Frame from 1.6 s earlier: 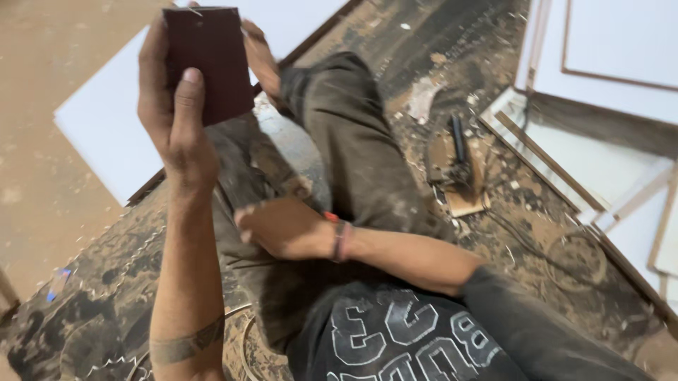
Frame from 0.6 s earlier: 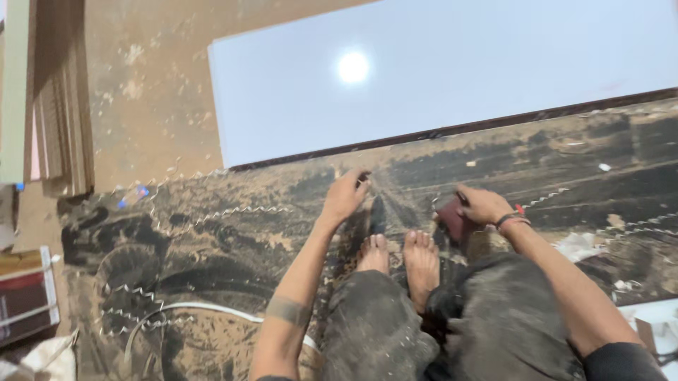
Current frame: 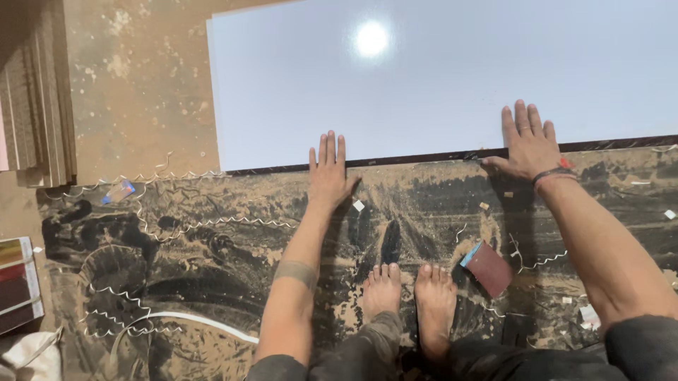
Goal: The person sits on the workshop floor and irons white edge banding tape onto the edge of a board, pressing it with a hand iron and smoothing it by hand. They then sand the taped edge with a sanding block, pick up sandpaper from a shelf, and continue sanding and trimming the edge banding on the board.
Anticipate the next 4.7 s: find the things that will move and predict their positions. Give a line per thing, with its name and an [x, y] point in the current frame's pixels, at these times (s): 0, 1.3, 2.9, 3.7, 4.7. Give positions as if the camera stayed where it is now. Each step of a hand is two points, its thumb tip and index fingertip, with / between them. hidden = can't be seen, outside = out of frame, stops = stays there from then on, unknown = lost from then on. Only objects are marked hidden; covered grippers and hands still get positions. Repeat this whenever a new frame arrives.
long white laminated board: [456, 79] [423, 188] hidden [372, 256] [426, 280]
white edge banding tape: [201, 321] [201, 321] [206, 302] [267, 226] [354, 285]
left hand: [365, 171]/[343, 124] [320, 290]/[326, 258] outside [282, 346]/[272, 304] outside/[384, 368]
right hand: [474, 160]/[501, 95] [568, 240]/[534, 211] unknown

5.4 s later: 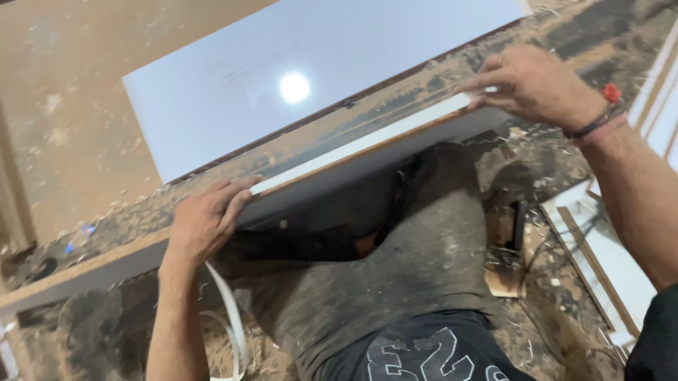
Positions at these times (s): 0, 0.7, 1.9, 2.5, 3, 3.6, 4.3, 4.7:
long white laminated board: [312, 190] [300, 193] [301, 194] [292, 197] [289, 198] [302, 189] [326, 183] [317, 191]
white edge banding tape: [307, 169] [274, 178] [339, 169] [331, 166] [330, 172] [331, 170] [353, 160] [344, 162]
metal hand iron with black handle: [509, 233] [509, 233] [509, 233] [517, 237] [630, 129] [600, 122] outside [525, 305]
left hand: [252, 195]/[258, 179] [197, 218]/[187, 205] [480, 115]/[493, 102] [475, 112]/[485, 102] [475, 114]/[487, 103] [476, 115]/[486, 103] [478, 117]/[487, 107] [474, 114]/[483, 103]
right hand: [475, 107]/[465, 88] [425, 138]/[425, 127] [527, 183]/[529, 184] [509, 199]/[508, 214] [646, 82]/[635, 104] [615, 88]/[607, 101] [547, 365]/outside [536, 272]/[532, 280]

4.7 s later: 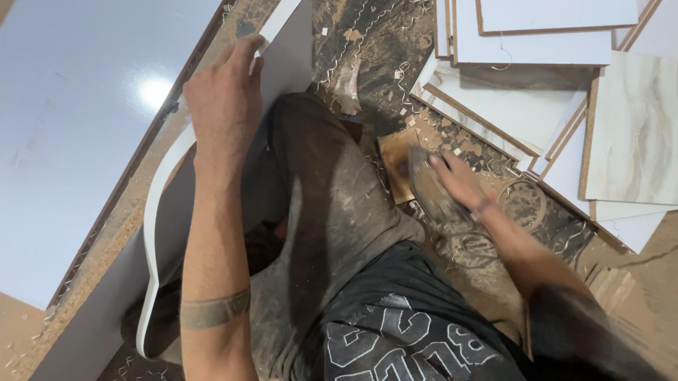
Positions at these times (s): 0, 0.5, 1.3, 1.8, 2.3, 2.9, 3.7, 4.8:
long white laminated board: [143, 254] [149, 257] [135, 252] [122, 270] [115, 276] [109, 293] [91, 310] [89, 315]
white edge banding tape: [154, 201] [155, 193] [149, 215] [154, 220] [151, 217] [151, 236] [66, 301] [57, 325]
metal hand iron with black handle: [440, 190] [409, 149] [409, 149] [406, 142] outside [246, 51] [105, 236] [135, 190]
left hand: [258, 60]/[256, 43] [252, 65]/[253, 48] [257, 61]/[255, 42] [258, 56]/[259, 36] [255, 52]/[257, 30] [215, 113]/[200, 103] [55, 324]/[42, 316] [43, 361]/[25, 354]
right hand: [432, 158]/[436, 164] [436, 156]/[450, 137] [462, 158]/[473, 140] [395, 109]/[398, 103] outside outside outside/[29, 204] [60, 178]/[67, 143]

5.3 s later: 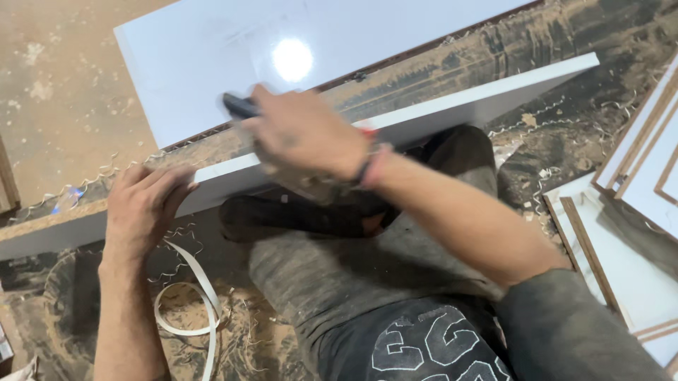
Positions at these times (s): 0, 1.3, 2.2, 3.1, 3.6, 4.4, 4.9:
long white laminated board: [249, 180] [226, 184] [272, 166] [263, 168] [293, 165] [281, 170] [256, 178]
white edge banding tape: [222, 168] [202, 170] [251, 156] [240, 160] [278, 146] [261, 158] [220, 172]
metal hand iron with black handle: [297, 159] [249, 166] [511, 80] [457, 90] [576, 165] [513, 241] [513, 241]
left hand: [195, 186]/[191, 173] [192, 184]/[183, 172] [190, 186]/[184, 172] [190, 186]/[183, 171] [177, 191]/[169, 179] [184, 191]/[177, 180] [189, 190]/[183, 182]
right hand: [256, 121]/[272, 114] [201, 125]/[223, 114] [516, 24]/[509, 16] [457, 47]/[457, 39] [574, 122]/[580, 124] [591, 25]/[576, 30] [245, 143]/[250, 109]

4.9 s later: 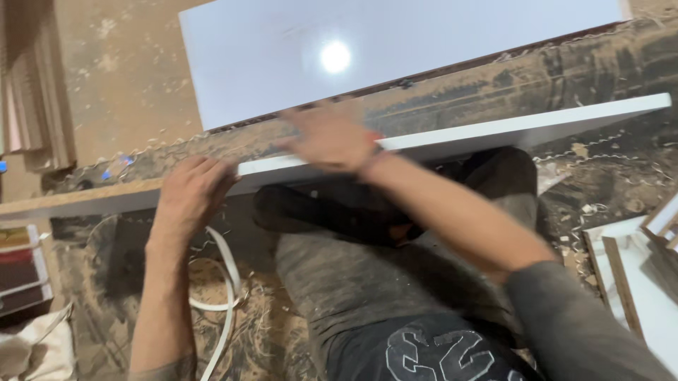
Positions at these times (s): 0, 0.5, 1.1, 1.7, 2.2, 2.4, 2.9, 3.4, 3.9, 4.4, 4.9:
long white laminated board: [297, 175] [288, 171] [295, 169] [322, 170] [314, 174] [301, 172] [333, 163] [354, 165] [352, 168] stops
white edge banding tape: [265, 165] [281, 157] [289, 158] [323, 154] [316, 159] [296, 159] [340, 151] [360, 150] stops
left hand: [234, 177]/[231, 169] [280, 180]/[264, 140] [438, 162]/[443, 107] [314, 162]/[301, 134] [526, 104]/[503, 66] [419, 118]/[409, 91] [336, 119]/[331, 117] [344, 124]/[337, 121] [345, 126]/[336, 124] stops
right hand: [293, 141]/[301, 108] [485, 141]/[480, 88] [563, 146]/[588, 96] [412, 137]/[395, 112] [591, 71]/[577, 69] [582, 76]/[576, 80] [413, 109]/[414, 105] [663, 28]/[600, 66] [663, 100]/[655, 110] [656, 102]/[666, 111] [658, 103]/[657, 101]

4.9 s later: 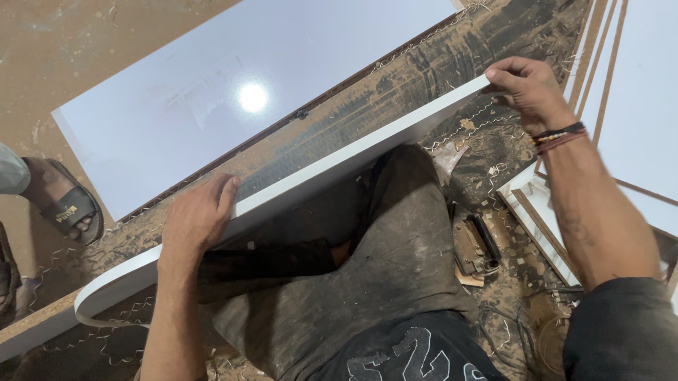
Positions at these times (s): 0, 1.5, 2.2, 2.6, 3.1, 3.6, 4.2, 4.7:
long white laminated board: [260, 219] [219, 233] [218, 232] [232, 227] [320, 169] [346, 145] [399, 129] [377, 141]
white edge banding tape: [260, 198] [207, 222] [120, 264] [194, 226] [258, 181] [278, 157] [348, 138] [345, 136]
left hand: [233, 180]/[231, 182] [394, 126]/[365, 81] [210, 237]/[184, 211] [157, 262]/[134, 247] [179, 238]/[171, 226] [127, 253]/[120, 237] [317, 169]/[311, 152] [325, 158]/[321, 150]
right hand: [490, 76]/[490, 75] [432, 56]/[428, 68] [209, 246]/[170, 200] [265, 192]/[237, 175] [439, 100]/[437, 72] [405, 110]/[413, 77] [499, 105]/[504, 111] [463, 215]/[467, 221]

